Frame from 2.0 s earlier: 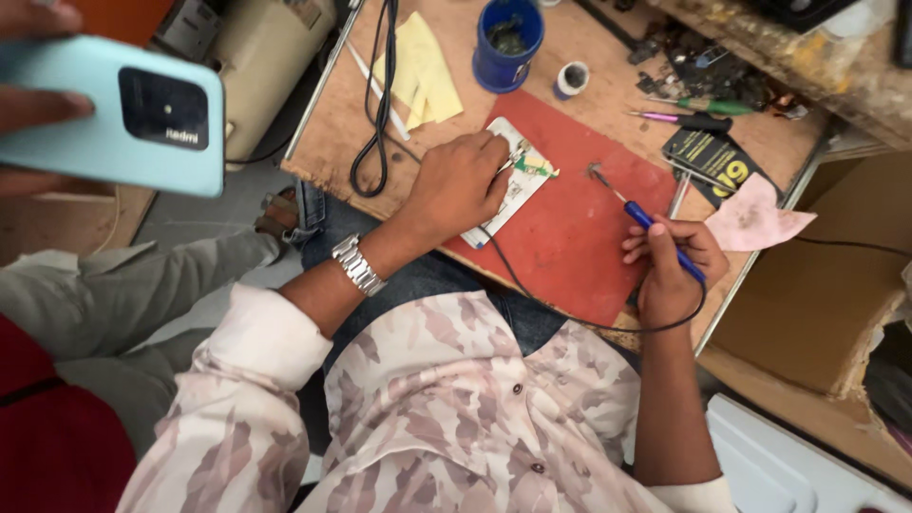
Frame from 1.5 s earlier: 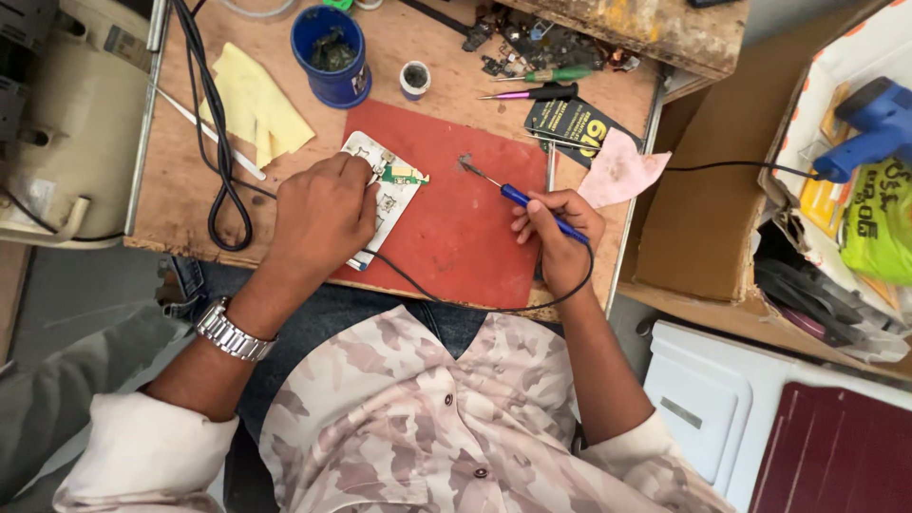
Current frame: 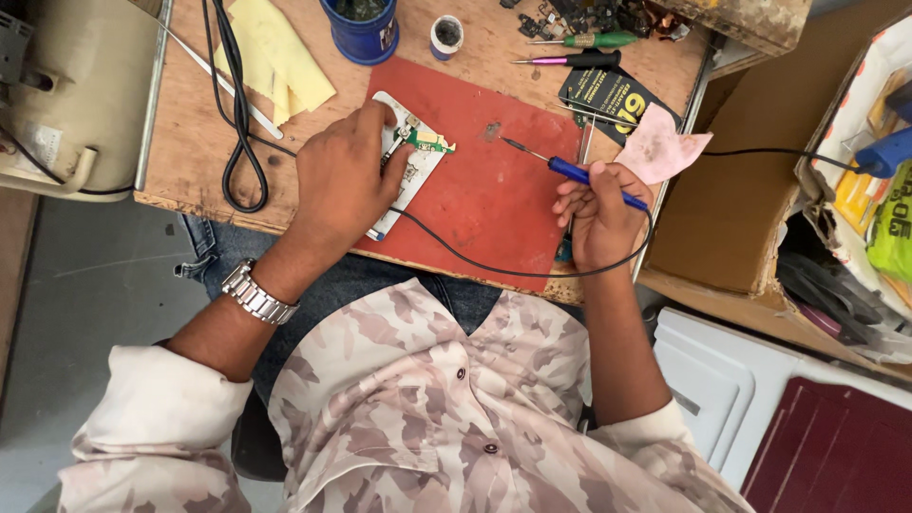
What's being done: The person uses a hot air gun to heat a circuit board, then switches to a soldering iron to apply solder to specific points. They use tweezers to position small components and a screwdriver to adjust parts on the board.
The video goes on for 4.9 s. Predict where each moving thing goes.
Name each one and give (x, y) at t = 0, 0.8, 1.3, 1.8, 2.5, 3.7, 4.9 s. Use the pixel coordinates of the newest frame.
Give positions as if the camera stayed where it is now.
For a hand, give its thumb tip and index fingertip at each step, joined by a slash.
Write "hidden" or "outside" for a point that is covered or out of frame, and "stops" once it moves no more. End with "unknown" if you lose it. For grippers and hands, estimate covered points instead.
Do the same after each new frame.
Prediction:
blue soldering iron: (570, 170) (509, 174) (502, 176) (519, 183) (599, 166) (544, 197) (544, 203)
pointed metal tweezers: (586, 145) (586, 145) (586, 145) (586, 145) (586, 145) (586, 145) (618, 164)
white metal holder with green circuit board: (400, 168) (375, 166) (371, 159) (371, 167) (419, 167) (407, 170) (405, 174)
left hand: (407, 148)/(387, 128) (399, 153)/(390, 133) (398, 153)/(390, 136) (396, 159)/(392, 145) stops
right hand: (600, 165)/(587, 179) (511, 171)/(511, 168) (501, 177)/(499, 169) (532, 178)/(531, 179) (628, 177)/(623, 166) (553, 234)/(572, 221) (615, 160)/(615, 147)

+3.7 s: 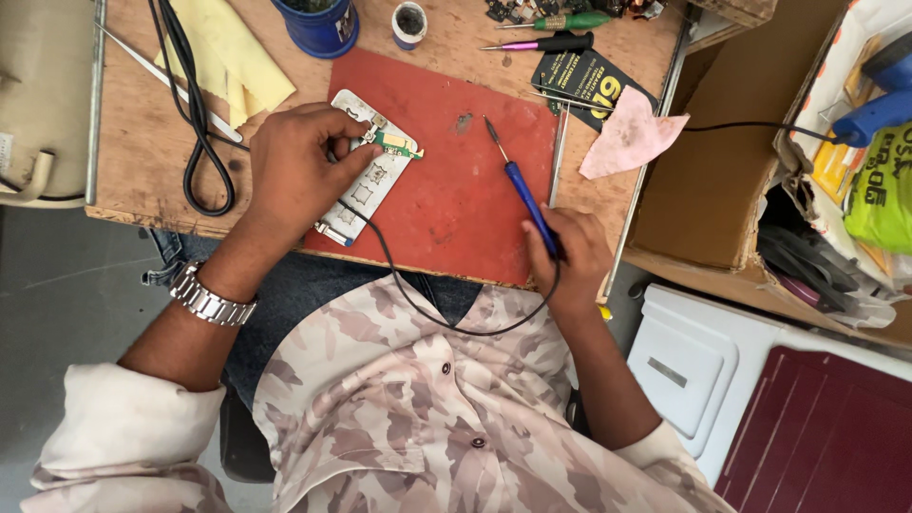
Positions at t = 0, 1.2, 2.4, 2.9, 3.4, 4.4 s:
blue plastic jar: (318, 20) (318, 20) (318, 20) (308, 17) (354, 95) (424, 156)
pointed metal tweezers: (559, 157) (584, 152) (520, 177) stops
flat silver tweezers: (574, 100) (574, 100) (569, 102) (664, 42) (505, 189) (501, 224)
white metal holder with green circuit board: (361, 170) (359, 174) (344, 181) (303, 202) stops
left hand: (376, 152)/(358, 140) (375, 151)/(359, 140) (376, 142)/(351, 131) (339, 43)/outside (376, 91)/(325, 34) (437, 167)/(451, 115)
right hand: (528, 224)/(547, 209) (588, 144)/(588, 131) (583, 110)/(594, 101) (673, 63)/(677, 35) (501, 199)/(494, 175) (460, 196)/(464, 187)

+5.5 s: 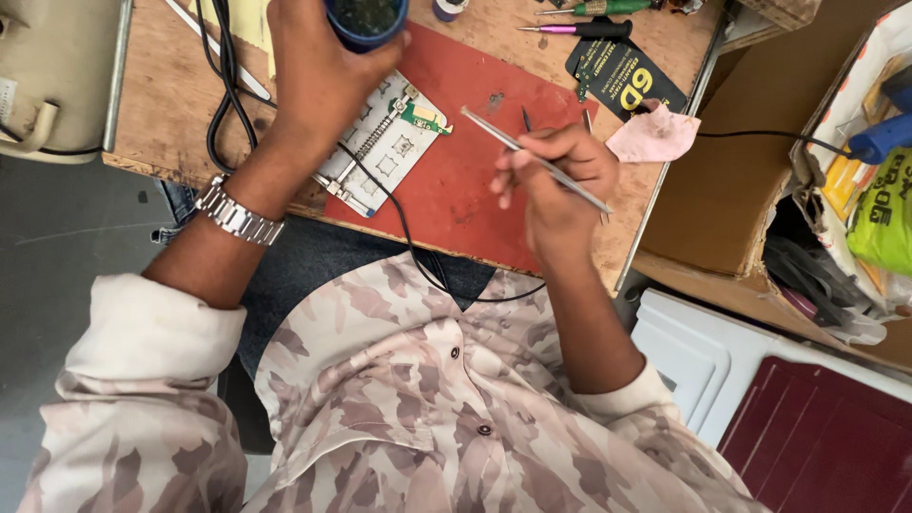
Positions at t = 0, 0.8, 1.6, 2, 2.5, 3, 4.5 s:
flat silver tweezers: (537, 160) (479, 172) (485, 170) (520, 110) (500, 126) stops
white metal holder with green circuit board: (376, 145) (387, 117) (385, 123) (384, 131) stops
left hand: (401, 41)/outside (404, 123)/(377, 67) (405, 124)/(376, 68) (408, 120)/(396, 98) stops
right hand: (521, 150)/(526, 149) (456, 160)/(458, 155) (460, 159)/(462, 150) (500, 111)/(494, 104) (476, 125)/(472, 118) stops

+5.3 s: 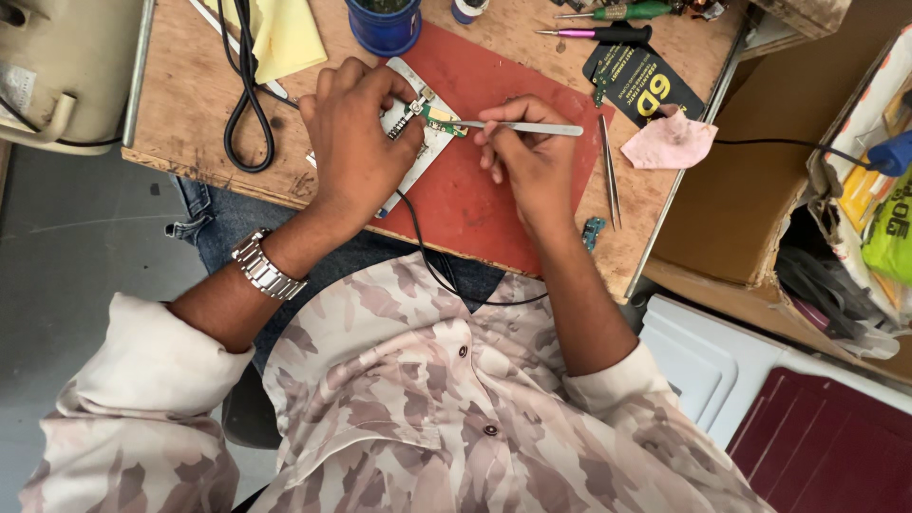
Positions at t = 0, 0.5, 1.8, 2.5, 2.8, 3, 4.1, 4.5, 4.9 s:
blue soldering iron: (556, 181) (556, 181) (556, 181) (575, 164) (604, 169) (553, 191) (537, 178) (556, 157) (531, 150)
white metal holder with green circuit board: (402, 138) (401, 139) (399, 137) (403, 137) (403, 140) (402, 140) (388, 127) (388, 127) (410, 117)
left hand: (419, 123)/(409, 102) (418, 124)/(409, 102) (419, 117)/(407, 100) (415, 123)/(406, 104) (418, 122)/(409, 105) (422, 120)/(408, 97) (558, 320)/(540, 316) (453, 160)/(436, 153) (451, 146)/(412, 95)
right hand: (497, 123)/(491, 118) (496, 119)/(491, 115) outside (577, 199)/(585, 179) (588, 203)/(614, 180) (569, 192)/(588, 187) (523, 217)/(545, 202) (557, 159)/(557, 147) (519, 149)/(529, 138)

